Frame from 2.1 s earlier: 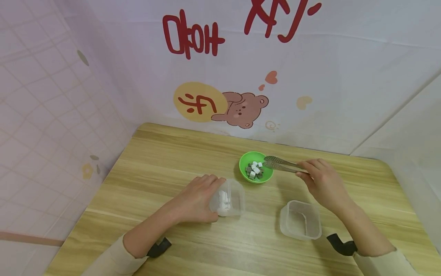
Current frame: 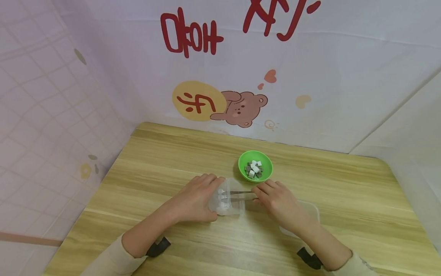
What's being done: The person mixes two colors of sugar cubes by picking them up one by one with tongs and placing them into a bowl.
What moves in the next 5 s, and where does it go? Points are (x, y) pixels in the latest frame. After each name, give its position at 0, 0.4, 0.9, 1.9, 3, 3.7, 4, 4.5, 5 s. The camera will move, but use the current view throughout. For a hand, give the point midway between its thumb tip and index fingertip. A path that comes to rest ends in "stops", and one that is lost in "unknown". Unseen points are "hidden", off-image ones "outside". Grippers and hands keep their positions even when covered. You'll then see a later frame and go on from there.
metal tongs: (245, 195) (245, 195) (257, 191) (287, 164) (269, 181) (249, 190) (243, 192) (244, 191) (253, 188)
white sugar cube: hidden (224, 196) (233, 190) (262, 162) (263, 167) stops
white sugar cube: hidden hidden hidden hidden hidden hidden hidden (223, 191) (233, 186)
right hand: (254, 198) (256, 198) (271, 193) (300, 169) (281, 185) (257, 195) (252, 195) (253, 195) (264, 191)

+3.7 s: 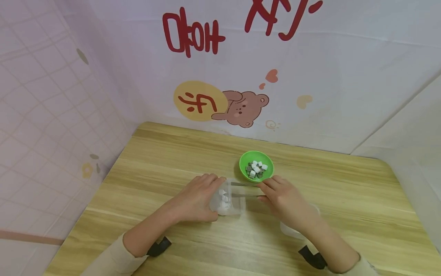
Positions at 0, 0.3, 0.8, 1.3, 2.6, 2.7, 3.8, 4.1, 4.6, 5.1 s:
metal tongs: (250, 190) (244, 192) (245, 191) (255, 188) (275, 169) (274, 170) (252, 200) (247, 200) stops
white sugar cube: hidden hidden (224, 191) (234, 186) (247, 173) stops
right hand: (259, 195) (253, 195) (254, 195) (266, 191) (286, 175) (286, 177) (262, 201) (256, 202) stops

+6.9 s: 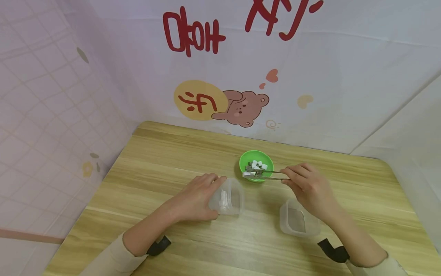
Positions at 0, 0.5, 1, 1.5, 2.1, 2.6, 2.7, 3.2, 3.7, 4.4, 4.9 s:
metal tongs: (268, 175) (283, 164) (283, 168) (274, 176) (254, 194) (245, 201) (245, 201) (244, 199) (260, 188) (278, 164) (279, 166)
white sugar cube: (246, 174) (260, 161) stops
white sugar cube: hidden hidden hidden hidden hidden hidden hidden (224, 199) (238, 186) (255, 160) (247, 163)
right hand: (282, 178) (295, 169) (294, 172) (289, 180) (266, 197) (255, 203) (253, 203) (254, 201) (274, 190) (291, 169) (290, 170)

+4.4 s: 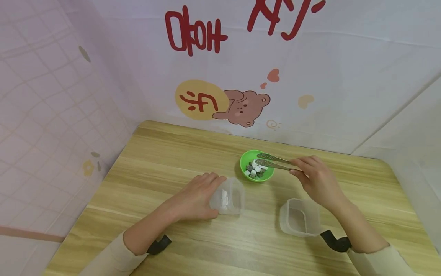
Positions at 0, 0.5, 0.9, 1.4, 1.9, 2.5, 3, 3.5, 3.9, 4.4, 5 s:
metal tongs: (279, 163) (280, 166) (273, 173) (260, 189) (248, 195) (245, 194) (245, 196) (246, 197) (249, 197) (249, 201) (247, 202)
white sugar cube: (256, 159) (248, 163) stops
right hand: (292, 169) (291, 170) (289, 177) (273, 191) (259, 198) (256, 197) (256, 201) (259, 201) (261, 201) (258, 205) (257, 207)

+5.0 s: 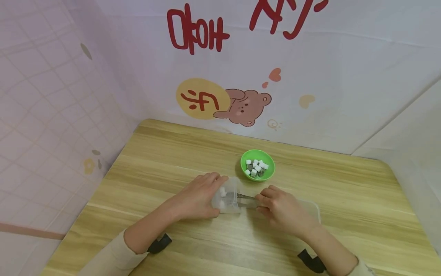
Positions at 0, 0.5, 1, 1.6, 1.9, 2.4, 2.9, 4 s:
metal tongs: (247, 201) (246, 197) (245, 196) (255, 194) (262, 192) (283, 169) (284, 169) (252, 192)
white sugar cube: hidden hidden (223, 195) (229, 193) (237, 188) (260, 163) hidden hidden
right hand: (258, 206) (256, 201) (257, 200) (267, 199) (275, 195) (296, 176) (296, 175) (264, 196)

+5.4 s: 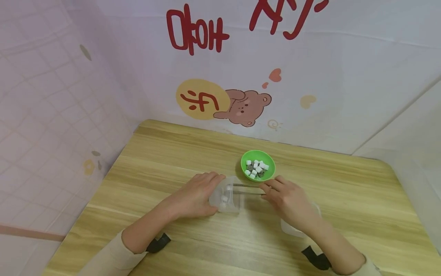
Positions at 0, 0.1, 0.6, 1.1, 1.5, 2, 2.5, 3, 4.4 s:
metal tongs: (251, 190) (254, 189) (274, 172) (287, 164) (286, 166) (272, 177) (258, 195) (247, 198) (276, 176)
white sugar cube: (229, 188) (232, 186) (252, 166) (265, 158) hidden hidden hidden hidden hidden
white sugar cube: (225, 199) (225, 199) (225, 199) (224, 199) (225, 199) (225, 199) (225, 199) (225, 199) (252, 170)
right hand: (261, 193) (264, 192) (288, 179) (300, 171) (299, 173) (288, 183) (270, 197) (258, 200) (290, 182)

